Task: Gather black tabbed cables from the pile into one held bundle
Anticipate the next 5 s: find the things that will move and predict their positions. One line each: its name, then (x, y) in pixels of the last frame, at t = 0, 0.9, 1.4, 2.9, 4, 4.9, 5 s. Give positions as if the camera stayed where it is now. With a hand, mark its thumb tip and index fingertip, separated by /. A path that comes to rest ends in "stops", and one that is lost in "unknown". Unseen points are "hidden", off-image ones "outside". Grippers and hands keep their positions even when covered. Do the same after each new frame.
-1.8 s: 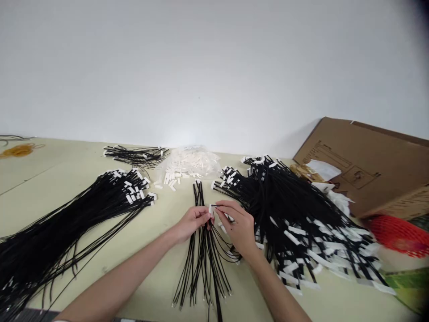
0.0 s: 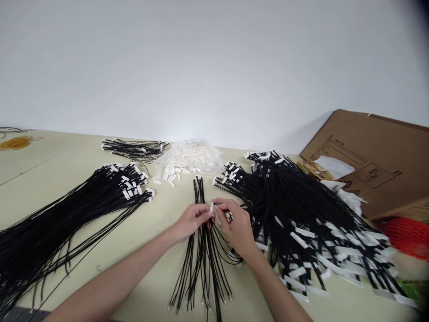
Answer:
black cable bundle with white connectors: (215, 224) (203, 211) (213, 214) (216, 219) (215, 222) stops
left hand: (215, 213)/(215, 220) (203, 201)/(205, 204) (206, 202)/(208, 207) (210, 206)/(211, 212) (212, 211)/(213, 218) (213, 214)/(213, 221) (213, 213)/(213, 222)
right hand: (219, 209)/(217, 214) (209, 220)/(199, 216) (284, 187)/(278, 186) (226, 209)/(225, 216) (222, 211)/(220, 216) stops

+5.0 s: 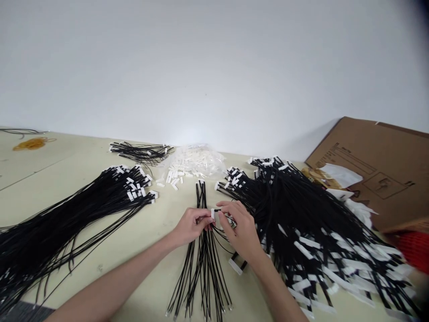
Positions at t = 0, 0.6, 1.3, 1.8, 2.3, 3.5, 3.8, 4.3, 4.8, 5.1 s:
black cable bundle with white connectors: (217, 229) (217, 229) (210, 216) (207, 213) (202, 211) (218, 229) stops
left hand: (215, 218)/(214, 226) (215, 219)/(214, 228) (205, 203)/(207, 209) (205, 205)/(207, 205) (206, 209)/(205, 208) (212, 211)/(213, 220) stops
right hand: (222, 213)/(219, 218) (220, 215)/(217, 222) (221, 216)/(213, 207) (209, 220)/(202, 217) (207, 224)/(199, 221) (230, 215)/(225, 216) (230, 217)/(224, 217) (229, 216)/(224, 218) stops

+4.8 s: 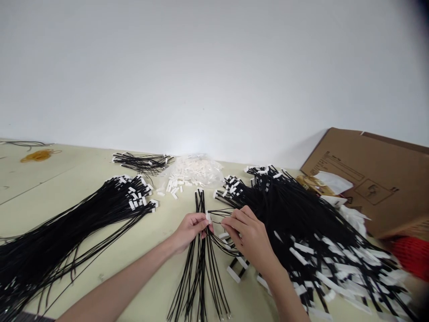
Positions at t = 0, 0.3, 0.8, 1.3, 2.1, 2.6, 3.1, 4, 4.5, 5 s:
black cable bundle with white connectors: (218, 238) (218, 238) (217, 238) (217, 237) (203, 221) (213, 225) (215, 226) (213, 224) (214, 232) (216, 232)
left hand: (211, 219)/(212, 228) (211, 219)/(212, 228) (212, 221)/(213, 229) (213, 223)/(214, 231) (205, 214)/(207, 215) (204, 211)/(206, 215) (205, 212)/(208, 217) (207, 212)/(208, 216) (209, 215)/(211, 221) (211, 217)/(213, 223)
right hand: (227, 223)/(222, 226) (225, 224)/(222, 227) (224, 223)/(221, 227) (220, 224)/(217, 229) (203, 233)/(199, 231) (236, 211)/(232, 210) (252, 206)/(249, 199) (282, 203)/(280, 201) (225, 221)/(223, 226) (226, 222)/(225, 227)

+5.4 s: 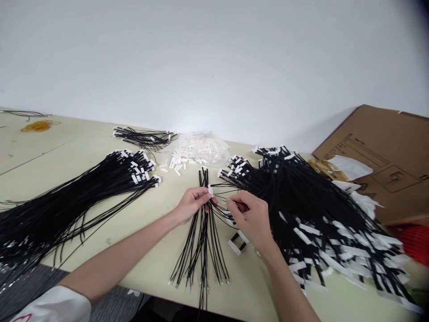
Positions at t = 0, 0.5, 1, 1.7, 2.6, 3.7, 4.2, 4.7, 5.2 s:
black cable bundle with white connectors: (219, 209) (220, 211) (219, 209) (206, 198) (206, 198) (220, 212) (221, 215) stops
left hand: (215, 194)/(216, 201) (216, 198)/(220, 203) (214, 195)/(218, 200) (204, 187)/(206, 186) (206, 189)/(208, 189) (211, 191)/(212, 193) (216, 198)/(217, 201) (217, 200)/(218, 203) (218, 201)/(218, 205)
right hand: (231, 200)/(230, 207) (224, 200)/(221, 205) (225, 197)/(222, 197) (211, 206)/(205, 206) (212, 208)/(206, 209) (284, 194)/(279, 184) (227, 203)/(223, 203) stops

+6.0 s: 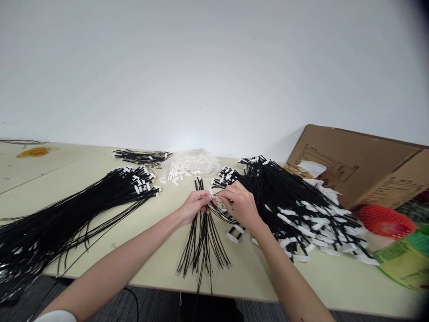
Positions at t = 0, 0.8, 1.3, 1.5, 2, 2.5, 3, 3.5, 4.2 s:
black cable bundle with white connectors: (219, 208) (205, 198) (204, 193) (205, 195) (217, 202) (218, 204) (219, 206) stops
left hand: (215, 195)/(215, 202) (207, 189)/(206, 189) (207, 187)/(207, 190) (208, 188)/(207, 190) (208, 188)/(209, 192) (209, 189)/(209, 194) (210, 191)/(211, 195) (211, 192)/(211, 197) (212, 193)/(213, 198)
right hand: (222, 195)/(218, 200) (207, 206)/(201, 207) (207, 205)/(197, 206) (211, 202)/(201, 201) (244, 177)/(240, 179) (261, 175)/(259, 167) (247, 178)/(244, 176) (247, 178)/(244, 178) (242, 179)/(239, 180)

